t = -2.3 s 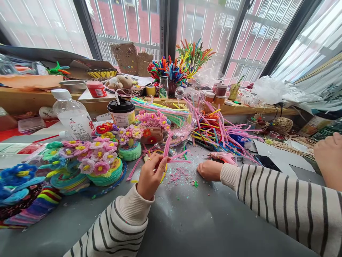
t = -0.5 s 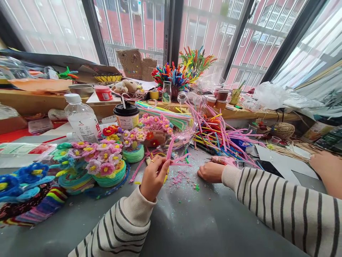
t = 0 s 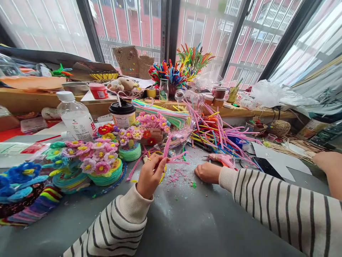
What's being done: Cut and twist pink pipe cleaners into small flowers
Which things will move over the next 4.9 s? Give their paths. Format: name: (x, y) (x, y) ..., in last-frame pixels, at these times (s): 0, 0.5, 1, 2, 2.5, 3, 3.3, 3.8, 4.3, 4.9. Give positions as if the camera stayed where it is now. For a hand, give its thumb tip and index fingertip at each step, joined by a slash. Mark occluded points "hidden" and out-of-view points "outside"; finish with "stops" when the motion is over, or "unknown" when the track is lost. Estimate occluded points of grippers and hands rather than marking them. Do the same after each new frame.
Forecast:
right hand: (199, 172)/(199, 173) (200, 172)/(199, 172) (211, 181)/(200, 173) (206, 174)/(200, 171) (195, 176)/(198, 179) (195, 175)/(198, 178) (197, 172)/(198, 174) (197, 166)/(197, 169) (199, 172)/(200, 175) (196, 174)/(198, 176)

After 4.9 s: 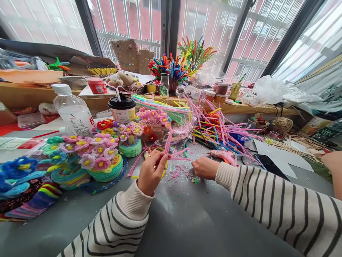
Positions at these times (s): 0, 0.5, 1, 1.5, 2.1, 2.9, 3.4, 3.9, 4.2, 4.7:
right hand: (197, 170)/(199, 173) (200, 166)/(199, 169) (202, 166)/(202, 169) (204, 166)/(203, 168) (200, 168)/(201, 170) (199, 170)/(202, 173) (201, 167)/(200, 170) (203, 165)/(202, 167) stops

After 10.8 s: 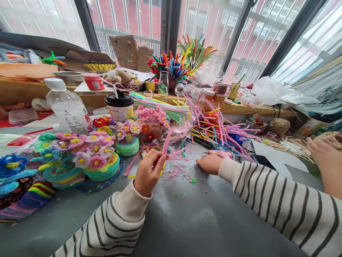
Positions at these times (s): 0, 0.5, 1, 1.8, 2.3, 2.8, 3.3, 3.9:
bunch of pink pipe cleaners: (165, 148) (167, 148) (166, 148) (167, 150) (167, 148) (154, 144) (168, 148) (178, 151)
single pink pipe cleaner: hidden hidden hidden hidden hidden (175, 147) (189, 151) (192, 149)
left hand: (167, 157)/(170, 159) (168, 157)/(171, 160) (167, 157)/(170, 159) (167, 157)/(171, 160) (166, 158)/(170, 159) (160, 152)/(161, 151) (174, 158)/(174, 157) (184, 156)/(182, 161)

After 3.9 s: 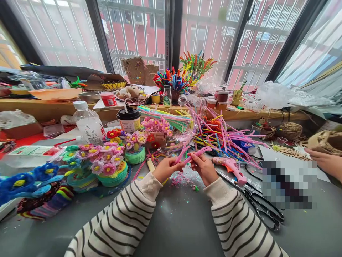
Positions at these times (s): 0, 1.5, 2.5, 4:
bunch of pink pipe cleaners: (180, 158) (156, 151) (163, 154) (161, 153)
single pink pipe cleaner: (193, 156) (190, 156) (182, 162) (178, 167)
left hand: (185, 163)/(184, 167) (176, 157)/(162, 160) (182, 164)/(167, 164) (178, 161)/(163, 165)
right hand: (193, 155)/(189, 155) (198, 152)/(193, 151) (185, 162)/(185, 164) (177, 174)/(176, 170)

